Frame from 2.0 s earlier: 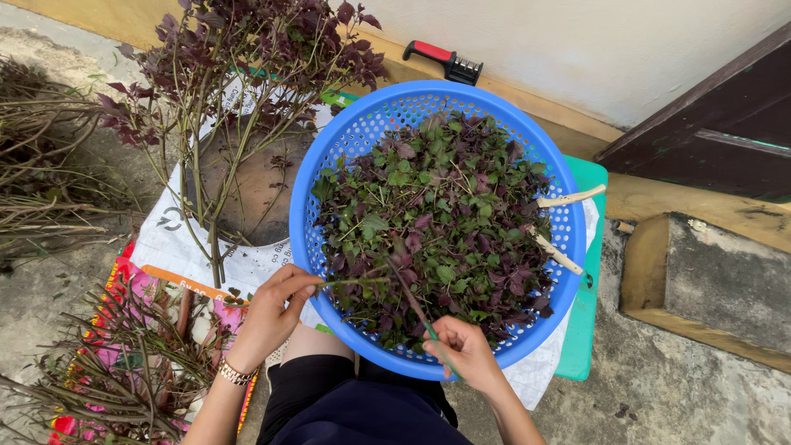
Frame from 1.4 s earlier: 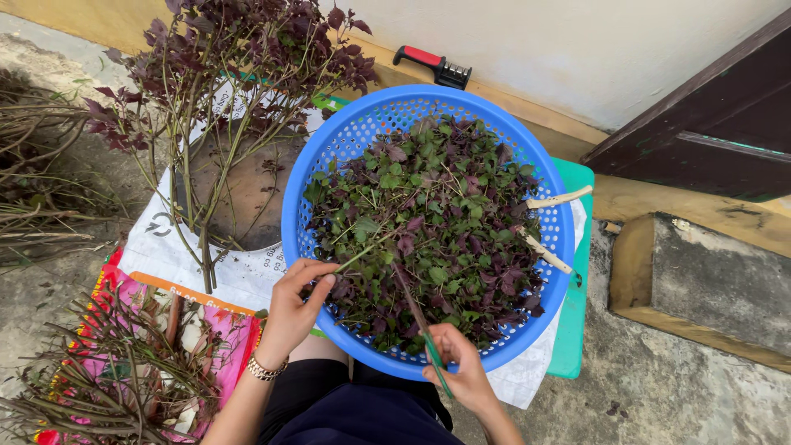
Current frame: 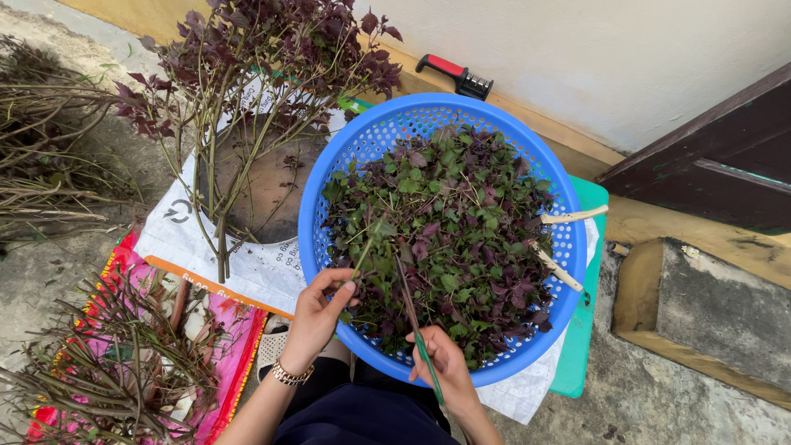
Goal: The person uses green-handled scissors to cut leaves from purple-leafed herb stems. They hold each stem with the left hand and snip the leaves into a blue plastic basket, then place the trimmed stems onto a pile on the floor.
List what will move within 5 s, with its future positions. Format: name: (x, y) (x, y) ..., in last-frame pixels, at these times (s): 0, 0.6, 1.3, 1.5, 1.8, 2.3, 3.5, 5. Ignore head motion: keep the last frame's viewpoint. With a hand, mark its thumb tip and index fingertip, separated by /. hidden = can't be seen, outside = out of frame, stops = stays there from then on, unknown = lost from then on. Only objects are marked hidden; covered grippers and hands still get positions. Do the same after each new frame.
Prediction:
green-handled scissors: (417, 331) (412, 332) (444, 325) (441, 318) (438, 312) (440, 304) (408, 311) (430, 312)
short thin green herb stem: (366, 250) (392, 256) (386, 252) (389, 267) (393, 275) (293, 246) (272, 252) (382, 166)
left hand: (351, 285)/(357, 274) (355, 285)/(338, 254) (339, 307)/(342, 302) (339, 318)/(345, 316) (345, 324)/(350, 324) (283, 298)/(294, 283) (242, 323)/(244, 310) (226, 153)/(210, 141)
right hand: (412, 351)/(409, 342) (409, 348)/(406, 344) (445, 351)/(434, 331) (443, 341)/(426, 326) (438, 331)/(425, 330) (440, 332)/(429, 326) (410, 342)/(409, 320) (433, 340)/(431, 323)

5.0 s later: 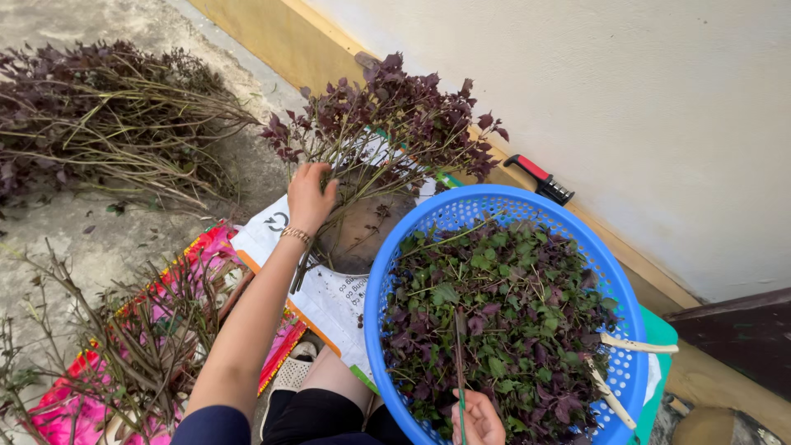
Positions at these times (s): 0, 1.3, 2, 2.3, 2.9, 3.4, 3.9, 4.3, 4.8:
green-handled scissors: (461, 381) (511, 369) (498, 410) (483, 379) (465, 374) (463, 361) (464, 381) (486, 390) (481, 395)
long forked purple-leafed herb stem: (340, 155) (364, 279) (385, 278) (382, 289) (374, 294) (377, 299) (377, 301) (389, 306) (389, 312)
left hand: (335, 180)/(327, 167) (226, 318)/(239, 306) (273, 290)/(285, 281) (263, 303)/(275, 293) (260, 309)/(272, 297) (268, 313)/(279, 304) (267, 305)/(279, 294) (276, 299)/(290, 286) (274, 303)/(288, 292)
right hand: (457, 411)/(459, 393) (512, 396)/(498, 363) (493, 437)/(484, 409) (477, 391)/(471, 388) (478, 401)/(444, 385) (480, 385)/(438, 379) (468, 395)/(447, 400) (462, 415)/(488, 395) (456, 415)/(482, 395)

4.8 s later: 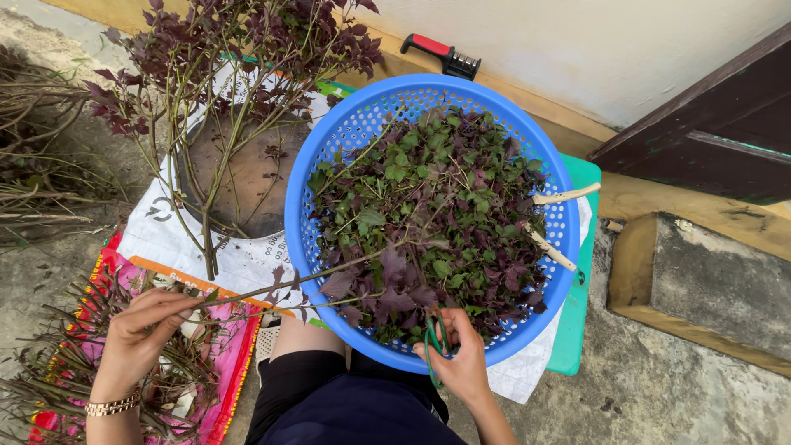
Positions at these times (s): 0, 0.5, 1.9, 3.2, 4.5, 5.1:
green-handled scissors: (434, 319) (442, 315) (457, 299) (418, 307) (423, 291) (413, 316)
long forked purple-leafed herb stem: (321, 273) (321, 280) (327, 282) (322, 291) (301, 305) (281, 263)
left hand: (184, 316)/(195, 299) (184, 318)/(194, 302) (204, 314)/(212, 295) (221, 314)/(240, 293) (252, 333)/(266, 307) (262, 319)/(274, 298)
right hand: (416, 346)/(435, 318) (436, 345)/(444, 327) (485, 343)/(445, 314) (454, 316)/(401, 330) (412, 321)/(418, 287) (407, 358)/(409, 318)

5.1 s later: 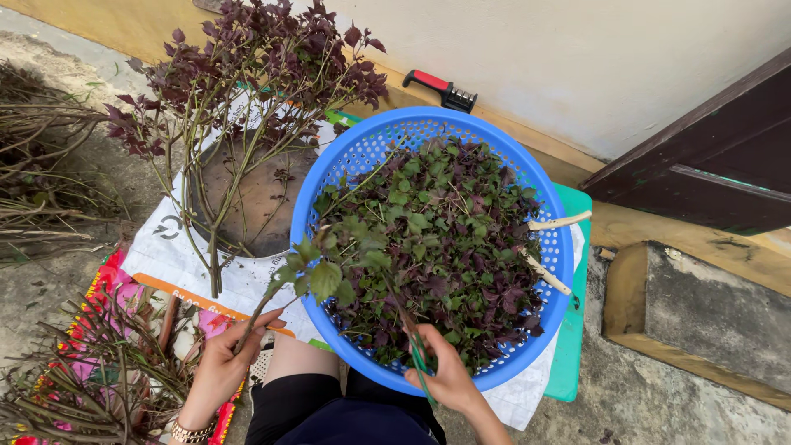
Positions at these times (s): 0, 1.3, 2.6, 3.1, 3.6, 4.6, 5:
green-handled scissors: (412, 334) (408, 325) (415, 348) (411, 341) (401, 331) (394, 344) (415, 320)
long forked purple-leafed herb stem: (284, 278) (326, 279) (304, 217) (351, 243) (384, 259) (361, 207) (384, 209)
left hand: (263, 333)/(276, 312) (285, 336)/(300, 321) (312, 308)/(326, 292) (308, 314)/(323, 296) (321, 306)/(334, 290) (332, 300)/(343, 291) (328, 318)/(321, 278)
right hand: (405, 376)/(408, 336) (408, 340)/(406, 346) (411, 390)/(408, 355) (406, 352)/(403, 358) (393, 366)/(398, 333) (385, 380)/(386, 346) (413, 327)/(403, 340)

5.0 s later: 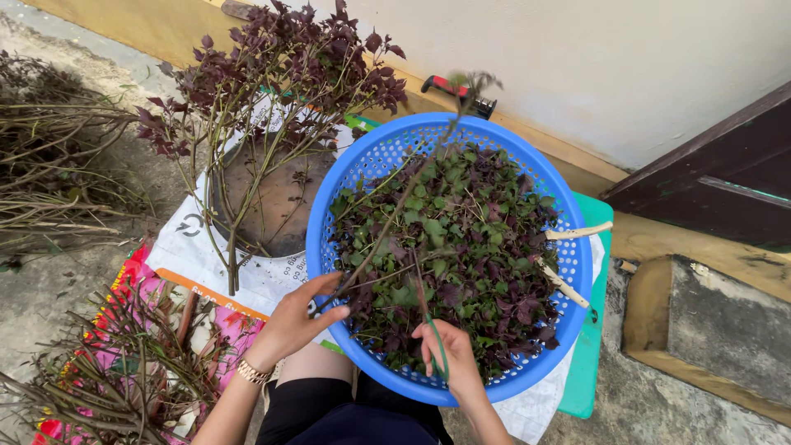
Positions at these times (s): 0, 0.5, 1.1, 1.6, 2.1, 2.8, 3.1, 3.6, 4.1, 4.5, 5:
green-handled scissors: (428, 319) (429, 321) (456, 350) (432, 338) (425, 350) (427, 344) (431, 340) (442, 341) (404, 304) (409, 300) (438, 321)
long forked purple-leafed herb stem: (398, 208) (366, 224) (393, 232) (402, 231) (399, 220) (450, 215) (458, 212) (411, 175) (106, 273) outside hidden
left hand: (342, 314)/(335, 275) (342, 314)/(340, 303) (369, 335)/(367, 329) (379, 331)/(376, 321) (375, 316)/(371, 309) (386, 311)/(386, 301) (380, 310)/(382, 299) (347, 308)/(349, 293) (134, 415)/(122, 396) outside (305, 238)/(309, 223)
right hand: (426, 325)/(415, 338) (431, 331)/(416, 347) (469, 362)/(441, 373) (427, 350)/(421, 355) (418, 382)/(418, 367) (445, 348)/(415, 377) (452, 341)/(425, 372) (470, 355)/(422, 369) (415, 321)/(393, 331) (416, 318)/(400, 328) (434, 338)/(424, 344)

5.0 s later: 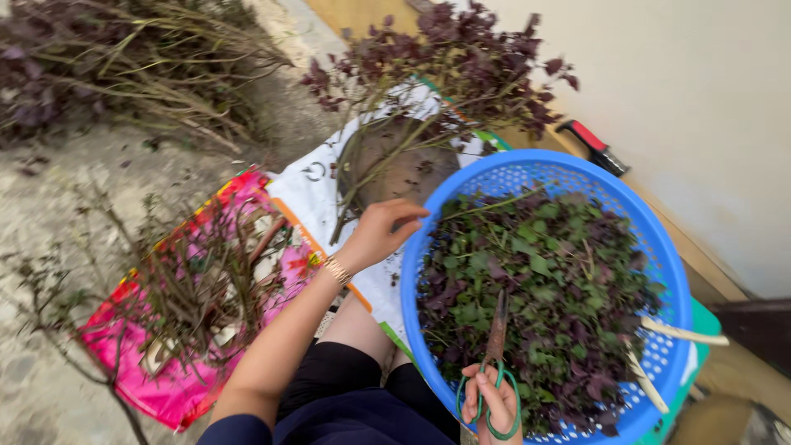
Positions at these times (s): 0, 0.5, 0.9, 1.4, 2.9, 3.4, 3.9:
green-handled scissors: (493, 356) (499, 374) (530, 365) (498, 337) (466, 353) (463, 356) (500, 347)
short thin green herb stem: (491, 205) (522, 192) (545, 229) (287, 206) hidden hidden hidden
branched purple-leafed herb sprig: hidden hidden hidden hidden (446, 26) (353, 32) (433, 139)
left hand: (415, 227)/(424, 215) (486, 206)/(485, 201) (488, 251)/(484, 240) (264, 266)/(266, 253) (384, 118)/(389, 98) (306, 141)/(307, 123) (309, 225)/(318, 209)
right hand: (483, 371)/(470, 371) (487, 393)/(475, 388) (522, 387)/(507, 366) (486, 357)/(480, 346) (446, 371)/(443, 365) (450, 376)/(445, 371) (475, 379)/(486, 341)

